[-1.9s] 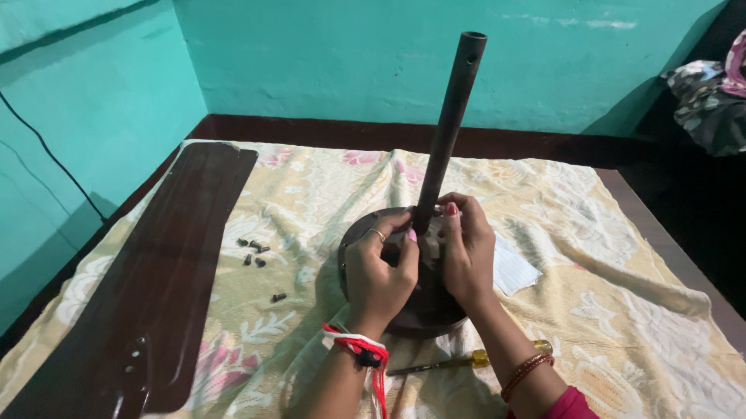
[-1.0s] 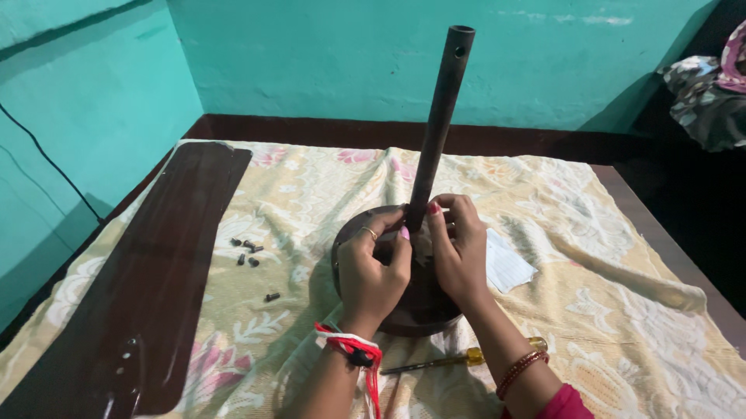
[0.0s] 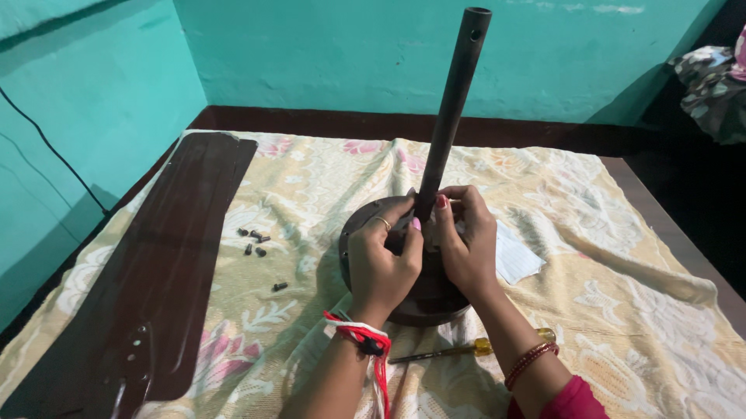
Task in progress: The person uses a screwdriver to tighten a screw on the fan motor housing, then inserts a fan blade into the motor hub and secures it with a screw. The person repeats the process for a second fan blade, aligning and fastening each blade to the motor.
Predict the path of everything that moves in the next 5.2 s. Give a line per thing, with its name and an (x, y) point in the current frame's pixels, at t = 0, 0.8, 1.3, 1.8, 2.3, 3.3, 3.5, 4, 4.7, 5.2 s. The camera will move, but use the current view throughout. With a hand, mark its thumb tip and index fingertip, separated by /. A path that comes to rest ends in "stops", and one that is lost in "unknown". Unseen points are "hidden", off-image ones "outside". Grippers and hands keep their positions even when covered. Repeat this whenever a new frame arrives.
left hand: (414, 221)/(413, 199) (413, 223)/(412, 199) (412, 222)/(411, 201) (414, 221)/(412, 191) (415, 222)/(412, 197) (414, 221)/(413, 197) (412, 223)/(413, 197) (409, 222)/(412, 202) (363, 256)/(350, 225) (343, 249)/(337, 240)
right hand: (440, 199)/(441, 198) (440, 202)/(435, 199) (442, 197)/(438, 204) (440, 200)/(434, 197) (441, 201)/(431, 199) (439, 204)/(434, 194) (441, 201)/(433, 197) (483, 189)/(448, 198) (478, 259)/(482, 229) (486, 252)/(468, 256)

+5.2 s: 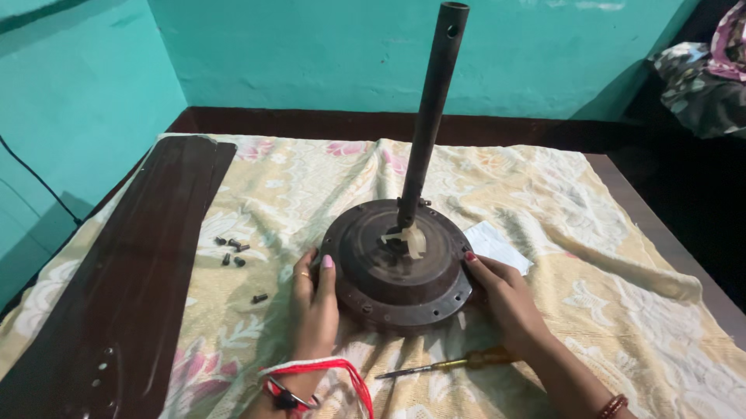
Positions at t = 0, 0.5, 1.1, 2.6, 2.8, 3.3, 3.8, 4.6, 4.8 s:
brown fan blade: (140, 276) (140, 276) (140, 276) (140, 276) (140, 276) (132, 261) (130, 275) (147, 249) (141, 212)
left hand: (325, 261)/(318, 249) (323, 252)/(319, 236) (329, 274)/(300, 256) (318, 243)/(301, 230) (279, 231)/(269, 216) (149, 259)/(123, 258) (122, 272)/(97, 280) (104, 259)/(86, 270) (92, 245)/(85, 263)
right hand: (472, 258)/(454, 262) (465, 273)/(455, 272) (467, 267)/(446, 265) (383, 289)/(381, 268) (303, 277)/(299, 249) (184, 288)/(197, 263) (177, 322)/(188, 275) (184, 301)/(212, 262) (186, 293)/(197, 274)

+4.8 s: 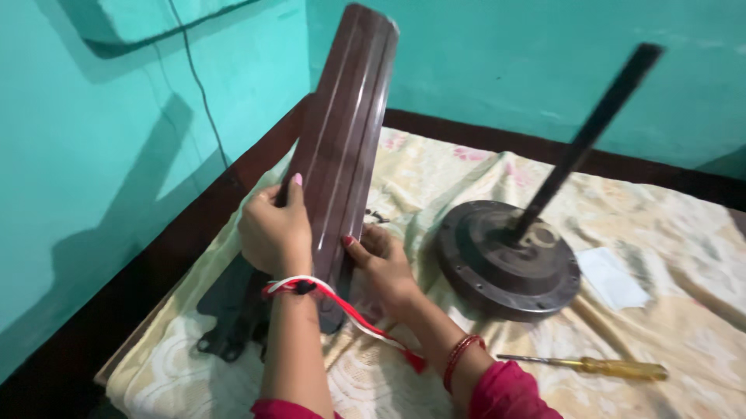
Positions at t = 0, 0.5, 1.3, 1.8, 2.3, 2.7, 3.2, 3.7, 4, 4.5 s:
brown fan blade: (338, 163) (458, 125) outside outside outside outside (745, 301) stops
left hand: (298, 180)/(285, 193) (383, 151)/(356, 168) (652, 235)/(645, 225) (612, 298)/(599, 263) (603, 300)/(588, 262) (596, 310)/(608, 274) (596, 311)/(612, 275) (598, 310)/(612, 275) (601, 312)/(615, 276) (622, 325)/(631, 286)
right hand: (345, 236)/(348, 225) (443, 257)/(433, 242) outside (727, 302)/(726, 311) (727, 305)/(730, 318) (720, 310)/(717, 309) (702, 317)/(696, 320) (715, 314)/(708, 311) (717, 322)/outside (624, 295)/(628, 277)

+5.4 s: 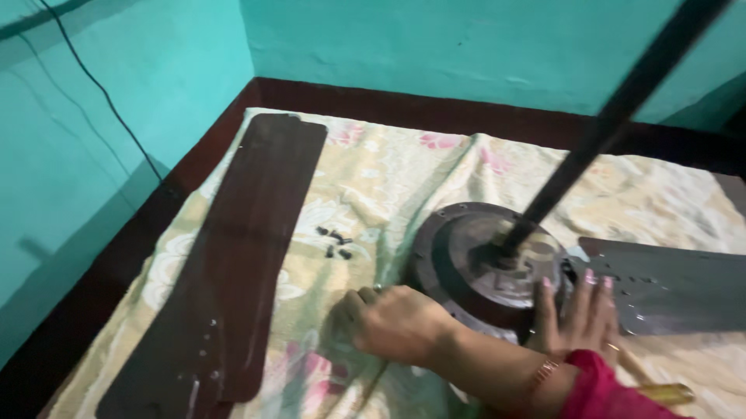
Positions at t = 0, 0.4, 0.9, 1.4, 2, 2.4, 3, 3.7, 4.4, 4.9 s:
brown fan blade: (670, 289) (701, 287) (711, 288) stops
small black screw: hidden hidden hidden (584, 262) (572, 260) (568, 261) (576, 262) stops
yellow-handled screwdriver: (653, 395) (653, 395) (653, 395) (653, 395) (653, 395) (653, 395) outside outside outside outside
left hand: (602, 349)/(599, 298) (596, 336)/(584, 289) (611, 397)/(604, 390) (596, 418)/(599, 391) (606, 404)/(599, 391) (604, 403)/(598, 389) (601, 411)/(599, 394) (587, 408)/(588, 394) (703, 266)/(673, 234) (719, 172)/(702, 85)
right hand: (382, 324)/(384, 324) (526, 293)/(518, 272) (604, 271)/(601, 252) (586, 273)/(586, 252) (581, 267)/(574, 250) (575, 265)/(572, 249) (578, 267)/(572, 253) stops

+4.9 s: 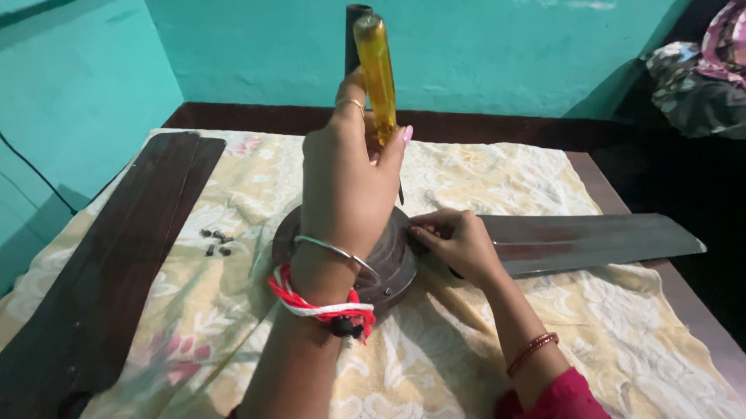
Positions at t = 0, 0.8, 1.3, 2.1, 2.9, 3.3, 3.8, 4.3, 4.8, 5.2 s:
yellow-handled screwdriver: (384, 111) (419, 129) (422, 130) (437, 127) (425, 128) (442, 129) (437, 131) stops
left hand: (407, 127)/(371, 63) (434, 149)/(416, 52) (435, 152)/(421, 60) (437, 152)/(434, 64) (438, 149)/(419, 54) (442, 152)/(443, 62) (439, 151)/(437, 59) (444, 149)/(431, 58) (444, 157)/(439, 67) (441, 151)/(432, 58)

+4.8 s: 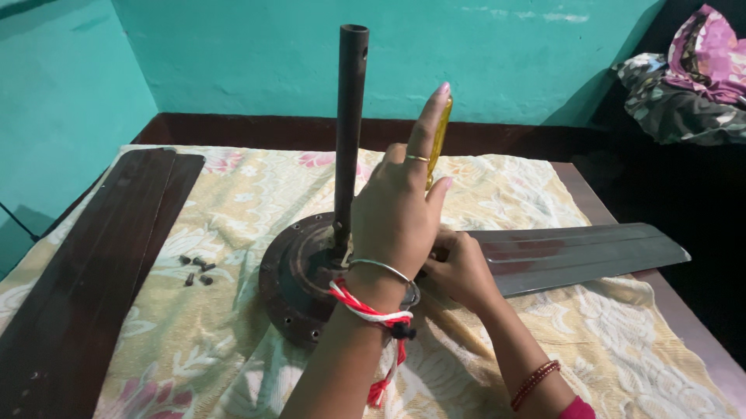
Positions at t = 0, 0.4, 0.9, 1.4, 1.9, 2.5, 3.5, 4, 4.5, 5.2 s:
yellow-handled screwdriver: (434, 161) (431, 159) (436, 155) (439, 156) (440, 154) (439, 151) (440, 142) (438, 151) (439, 155) (439, 142)
left hand: (442, 184)/(438, 96) (438, 178)/(431, 87) (448, 172)/(445, 74) (446, 175)/(447, 81) (445, 178)/(449, 84) (440, 172)/(448, 79) (454, 143)/(453, 73) (457, 141)/(454, 77) (460, 145)/(455, 85) (452, 146)/(449, 77)

